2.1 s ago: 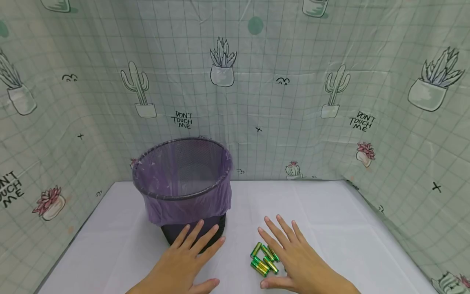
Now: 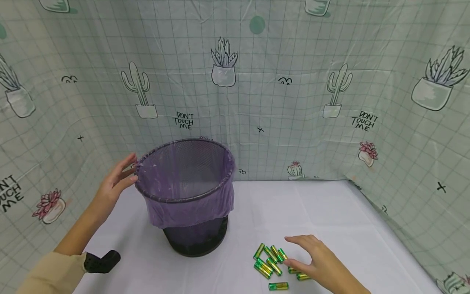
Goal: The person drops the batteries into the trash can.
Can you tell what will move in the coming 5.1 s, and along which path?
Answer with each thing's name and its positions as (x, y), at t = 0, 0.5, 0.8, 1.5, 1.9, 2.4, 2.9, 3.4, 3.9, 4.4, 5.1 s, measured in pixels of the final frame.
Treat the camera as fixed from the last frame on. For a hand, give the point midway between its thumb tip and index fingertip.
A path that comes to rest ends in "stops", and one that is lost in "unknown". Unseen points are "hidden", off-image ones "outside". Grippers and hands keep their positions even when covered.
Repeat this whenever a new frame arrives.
black mesh trash can with purple liner: (188, 195) (188, 196) (187, 196) (189, 196) (195, 196) (203, 196) (213, 196) (223, 196) stops
green and gold battery: (304, 276) (304, 276) (304, 276) (304, 276) (304, 276) (304, 276) (304, 276) (307, 275) (306, 275) (302, 259) (286, 203)
left hand: (140, 164) (142, 169) (142, 169) (144, 171) (151, 171) (160, 172) (170, 172) (180, 171) (183, 171) stops
right hand: (285, 248) (295, 254) (306, 262) (309, 268) (310, 273) (309, 274) (311, 274) (313, 275) (312, 275) (308, 261) (292, 211)

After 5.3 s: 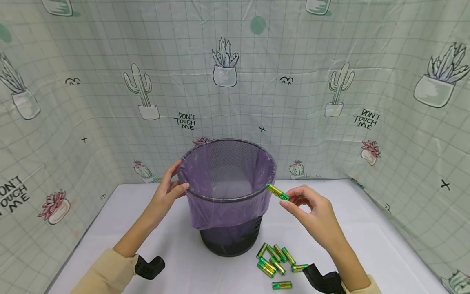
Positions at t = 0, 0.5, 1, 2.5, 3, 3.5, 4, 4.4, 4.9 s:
green and gold battery: (278, 192) (248, 185) (252, 186) hidden hidden hidden hidden hidden hidden
right hand: (284, 200) (258, 190) (253, 190) (277, 210) (295, 230) (305, 244) (308, 257) (306, 262) (307, 266)

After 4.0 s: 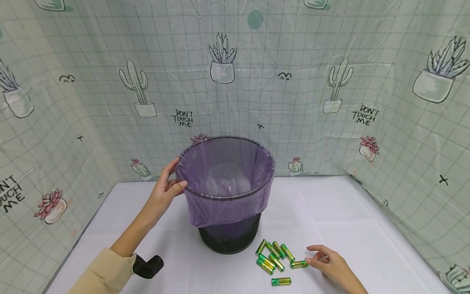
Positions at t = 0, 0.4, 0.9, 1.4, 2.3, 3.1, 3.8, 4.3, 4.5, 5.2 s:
green and gold battery: (299, 264) (299, 264) (299, 264) (299, 263) (299, 248) (286, 201) (254, 182) (250, 186) hidden hidden
right hand: (307, 253) (305, 259) (306, 263) (305, 262) (306, 250) (295, 206) (266, 188) (255, 187) (255, 189) (262, 190)

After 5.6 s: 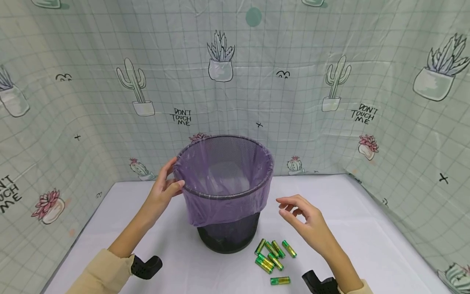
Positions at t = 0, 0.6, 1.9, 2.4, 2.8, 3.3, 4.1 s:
green and gold battery: (289, 249) (289, 249) (290, 249) (289, 249) (290, 248) (291, 247) (283, 208)
right hand: (280, 205) (292, 224) (295, 253) (296, 253) (296, 252) (298, 248) (291, 212)

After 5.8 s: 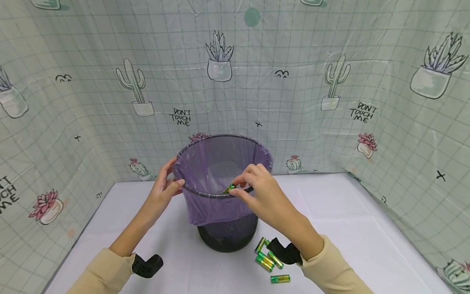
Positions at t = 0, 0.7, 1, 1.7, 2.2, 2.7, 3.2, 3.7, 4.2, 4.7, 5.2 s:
green and gold battery: (280, 278) (280, 278) (280, 278) (280, 278) (280, 278) (280, 278) (280, 279) (281, 280) (281, 275) (275, 249) (271, 216)
right hand: (234, 190) (238, 191) (252, 193) (276, 233) (285, 266) (287, 278) (288, 278) (289, 277) (288, 273) (284, 249) (281, 219)

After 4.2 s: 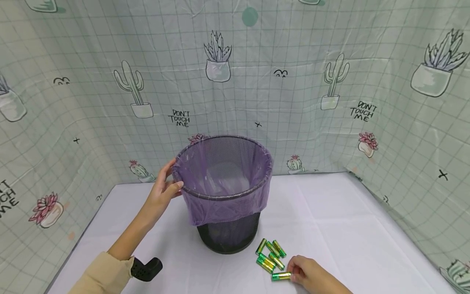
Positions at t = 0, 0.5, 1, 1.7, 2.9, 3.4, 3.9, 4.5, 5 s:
green and gold battery: (281, 276) (275, 250) (270, 217) (255, 183) hidden hidden hidden hidden hidden
right hand: (289, 274) (284, 250) (281, 220) (267, 189) (246, 191) (262, 190) (276, 212) (284, 235) (285, 250)

